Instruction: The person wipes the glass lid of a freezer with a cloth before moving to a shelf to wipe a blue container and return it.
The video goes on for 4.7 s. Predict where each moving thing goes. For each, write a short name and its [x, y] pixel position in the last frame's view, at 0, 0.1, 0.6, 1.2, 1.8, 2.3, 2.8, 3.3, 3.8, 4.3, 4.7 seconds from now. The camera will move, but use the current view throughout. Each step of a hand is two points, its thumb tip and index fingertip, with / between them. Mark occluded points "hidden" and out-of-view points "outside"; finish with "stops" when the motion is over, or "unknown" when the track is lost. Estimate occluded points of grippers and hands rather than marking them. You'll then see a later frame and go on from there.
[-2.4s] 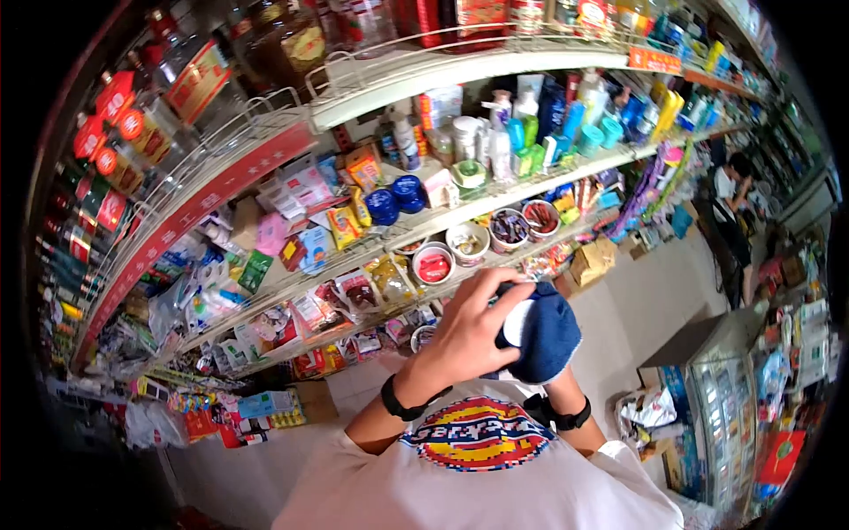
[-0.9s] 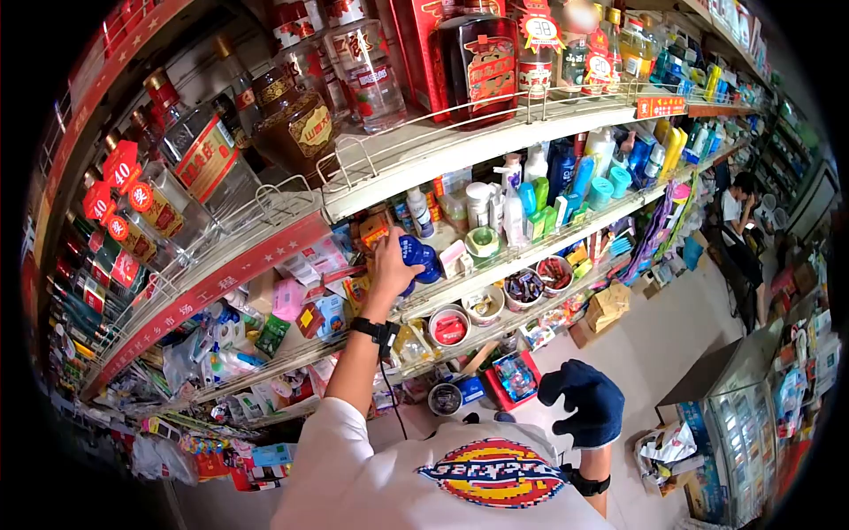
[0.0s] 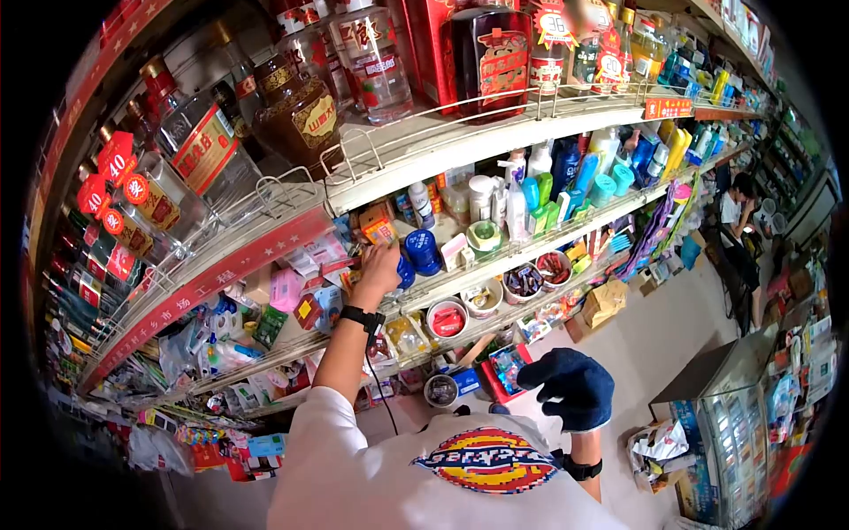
dark blue glove-shaped cloth: [573, 386] [572, 383] [534, 377] [528, 397] [540, 412] [550, 415] [546, 404] [570, 378] [600, 397] stops
round blue cream jar: [403, 268] [395, 258] [485, 358] [493, 397] [524, 430] [515, 403] [510, 417] [448, 342] [398, 261] stops
left hand: [396, 274]/[396, 238] [394, 271]/[392, 231] [478, 378]/[506, 332] [505, 407]/[486, 352] [525, 417]/[539, 387] [517, 412]/[493, 374] [503, 421]/[520, 377] [471, 350]/[432, 308] [410, 265]/[383, 253] [404, 270]/[387, 242] [414, 278]/[392, 248]
right hand: [546, 402]/[555, 373] [547, 399]/[554, 374] [489, 371]/[494, 336] [491, 390]/[492, 360] [495, 412]/[497, 386] [496, 430]/[495, 351] [524, 388]/[511, 363] [598, 353]/[587, 346] [625, 372]/[611, 372] [629, 375]/[613, 372] [620, 374]/[603, 376]

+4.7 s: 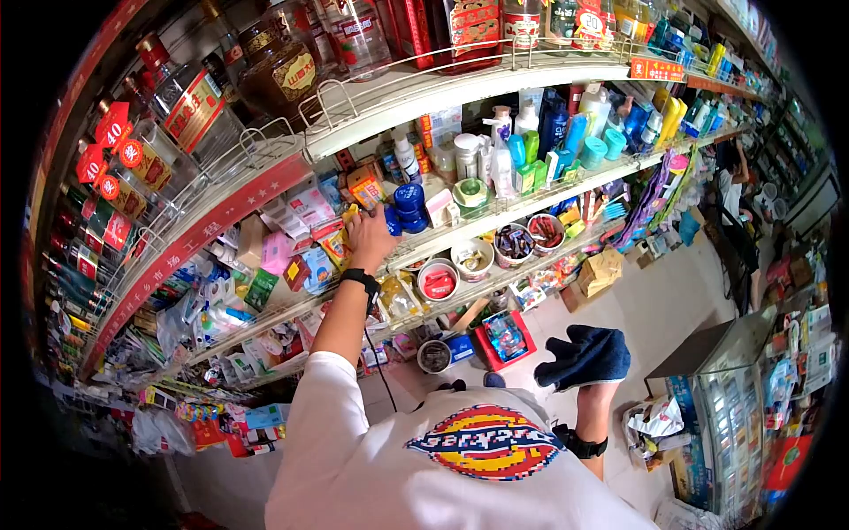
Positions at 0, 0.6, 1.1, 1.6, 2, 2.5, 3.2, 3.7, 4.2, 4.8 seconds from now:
dark blue glove-shaped cloth: [588, 358] [590, 363] [593, 369] [583, 364] [579, 359] [581, 357] [540, 338] [507, 351] [491, 356] [482, 352]
round blue cream jar: [391, 219] [388, 215] [388, 219] [370, 223] hidden hidden [386, 236] stops
round blue cream jar: [395, 231] [395, 231] [395, 231] [395, 231] [392, 213] [397, 208] [463, 313] [454, 356] [434, 354] [397, 340]
left hand: [401, 235]/[379, 206] [388, 233]/[385, 204] [391, 237]/[380, 205] [385, 230]/[368, 216] [408, 214]/[386, 206] [411, 208]/[383, 199] [483, 330]/[465, 278] [472, 369]/[469, 325] [463, 359]/[439, 332] [440, 363]/[386, 295]
right hand: [609, 332]/[592, 334] [612, 338]/[595, 339] [614, 343]/[597, 342] [605, 336]/[587, 339] [598, 334]/[584, 339] [599, 328]/[582, 333] [501, 331]/[510, 297] [466, 344]/[467, 316] [446, 360]/[449, 315] [434, 343]/[451, 263]

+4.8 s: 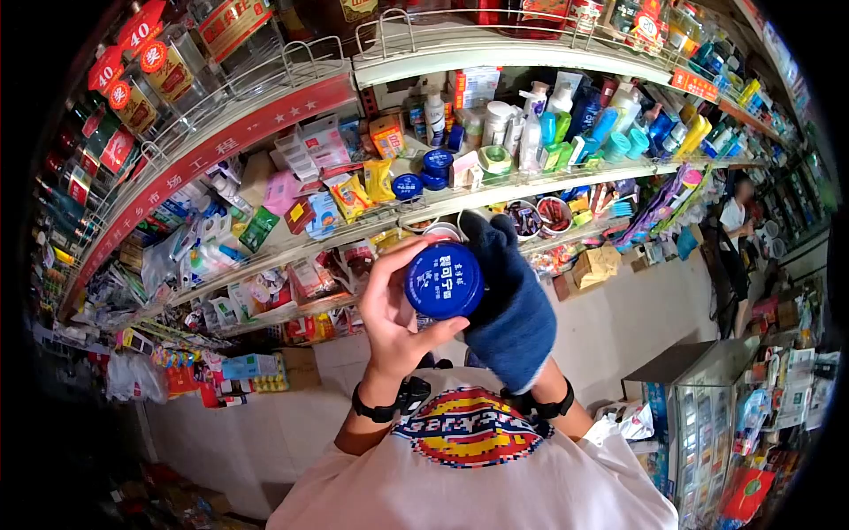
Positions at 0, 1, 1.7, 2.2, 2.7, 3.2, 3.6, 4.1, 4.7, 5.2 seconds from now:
dark blue glove-shaped cloth: [511, 313] [511, 306] [589, 344] [588, 330] [592, 320] [586, 321] [588, 327] [570, 294] [512, 317] [517, 325]
round blue cream jar: [444, 281] [463, 258] [410, 175] stops
round blue cream jar: [436, 163] [436, 163] [436, 163] [441, 159] [418, 151] [424, 160] [420, 159] stops
round blue cream jar: [435, 179] [435, 179] [435, 179] [435, 179] [435, 179] [435, 179] [440, 178] [458, 188] [486, 287] [480, 321]
left hand: [471, 317]/[421, 237] [452, 258]/[469, 237] [412, 187]/[400, 161] [442, 172]/[438, 146] [418, 160]/[418, 137] [428, 163]/[432, 148] [430, 192]/[448, 167] [464, 211]/[453, 158] [502, 300]/[499, 248] [495, 321]/[513, 273]
right hand: [458, 298]/[492, 215] [477, 283]/[483, 258] [593, 327]/[595, 323] [595, 312]/[595, 310] [595, 301]/[596, 300] [591, 305]/[592, 304] [596, 309]/[597, 309] [537, 288]/[549, 256] [471, 303]/[490, 268] [486, 310]/[488, 291]

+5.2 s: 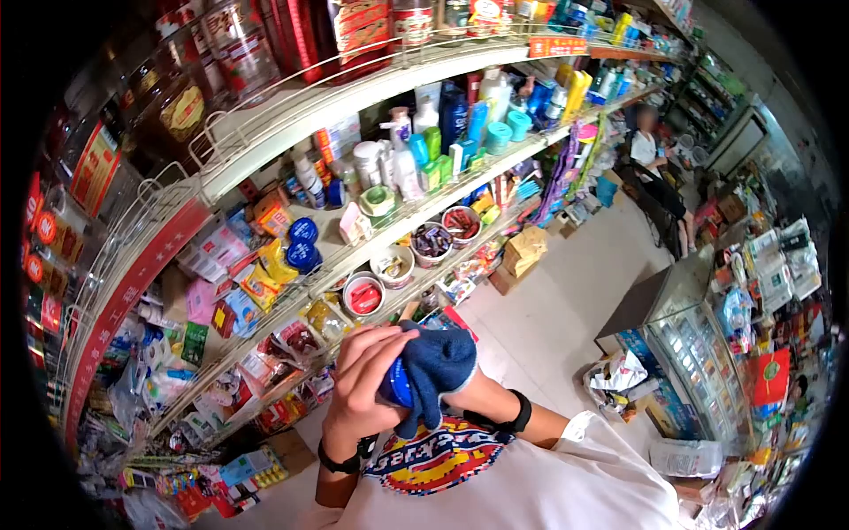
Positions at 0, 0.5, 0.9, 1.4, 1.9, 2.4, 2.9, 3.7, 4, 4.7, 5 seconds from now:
dark blue glove-shaped cloth: [438, 367] [448, 376] [467, 378] [463, 370] [464, 359] [519, 346] [543, 346] [522, 338] [528, 340] [531, 342] [520, 338]
round blue cream jar: [302, 232] [302, 232] [302, 232] [302, 232] [302, 232] [302, 232] [302, 232] hidden hidden [313, 219] [330, 235]
round blue cream jar: [397, 380] [404, 367] [417, 378] [419, 374] [380, 349] [312, 226] [338, 233] [334, 243] stops
left hand: [413, 373]/[405, 330] [401, 356]/[396, 313] [436, 379]/[410, 339] [420, 384]/[437, 341] [411, 355]/[384, 306] [331, 238]/[314, 202] [333, 253]/[339, 217] [310, 236]/[312, 215] [315, 219]/[311, 204] [316, 218]/[314, 204] [332, 226]/[334, 217]
right hand: [403, 364]/[398, 346] [390, 376]/[389, 330] [421, 368]/[434, 362] [418, 378]/[418, 354] [455, 344]/[449, 341] [516, 325]/[512, 331] [549, 323]/[538, 328] [529, 313]/[521, 321] [533, 316]/[526, 323] [537, 317]/[529, 324] [527, 313]/[519, 320]

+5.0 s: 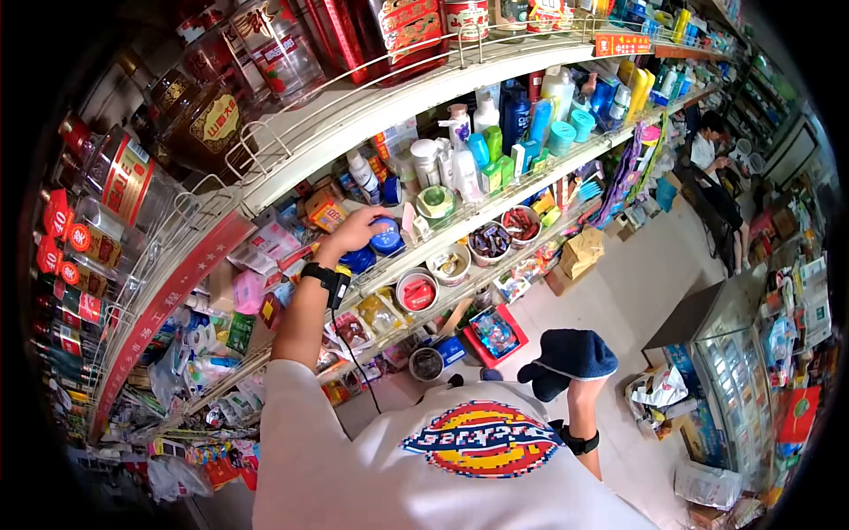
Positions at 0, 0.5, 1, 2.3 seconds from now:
dark blue glove-shaped cloth: [570, 359] [572, 353] [590, 349] [568, 355]
round blue cream jar: [391, 192] [394, 193] [388, 202] [371, 231]
left hand: [387, 225]/[390, 215] [389, 196]/[393, 180] [390, 202]/[385, 195] [396, 307]/[389, 290]
right hand: [580, 335]/[572, 340] [583, 327]/[574, 334] [577, 330]/[577, 340] [538, 348]/[544, 345]

